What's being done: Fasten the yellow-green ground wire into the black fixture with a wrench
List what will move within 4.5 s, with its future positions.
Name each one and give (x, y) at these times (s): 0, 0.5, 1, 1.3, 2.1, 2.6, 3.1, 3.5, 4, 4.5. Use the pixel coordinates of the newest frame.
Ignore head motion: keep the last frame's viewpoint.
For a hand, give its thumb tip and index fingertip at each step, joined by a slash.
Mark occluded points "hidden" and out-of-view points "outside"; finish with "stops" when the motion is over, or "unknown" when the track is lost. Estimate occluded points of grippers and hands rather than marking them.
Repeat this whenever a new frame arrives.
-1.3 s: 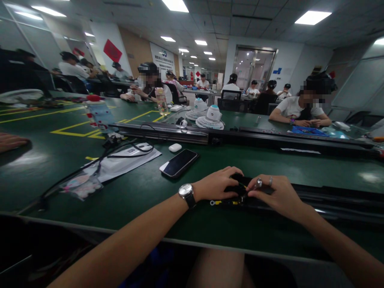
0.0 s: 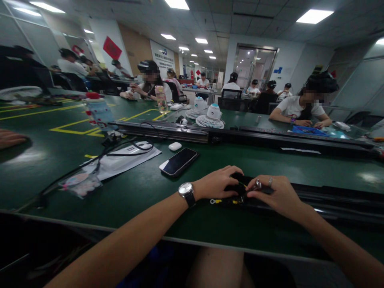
small silver socket wrench: (257, 186) (262, 181) (258, 183) (261, 180) (264, 185) (265, 180) (266, 175) (257, 180) (262, 181) (269, 184)
left hand: (237, 196)/(239, 191) (237, 195)/(241, 190) (237, 195)/(240, 191) (237, 195)/(240, 190) (233, 186)/(238, 181) (185, 146)/(189, 136) (168, 133)/(172, 125) (193, 144)/(199, 139) (226, 176)/(232, 177) (227, 176)/(233, 178)
right hand: (249, 193)/(249, 192) (254, 190)/(255, 188) (251, 192)/(252, 192) (250, 192)/(251, 192) (253, 192)/(250, 193) (256, 187)/(254, 189) (260, 183)/(259, 184) (255, 190)/(257, 193) (258, 188)/(257, 193) (259, 194)/(260, 200)

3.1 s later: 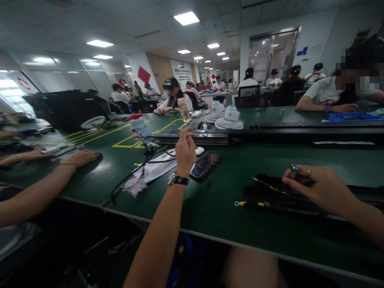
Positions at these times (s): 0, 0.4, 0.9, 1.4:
small silver socket wrench: (293, 172) (283, 177) (289, 179) (296, 181)
left hand: (190, 138)/(193, 130) (213, 146)/(218, 140) (249, 174)/(255, 174) (249, 174)/(256, 175)
right hand: (286, 181)/(285, 181) (281, 188)/(284, 191) (284, 186)/(284, 191) (285, 192)/(288, 198)

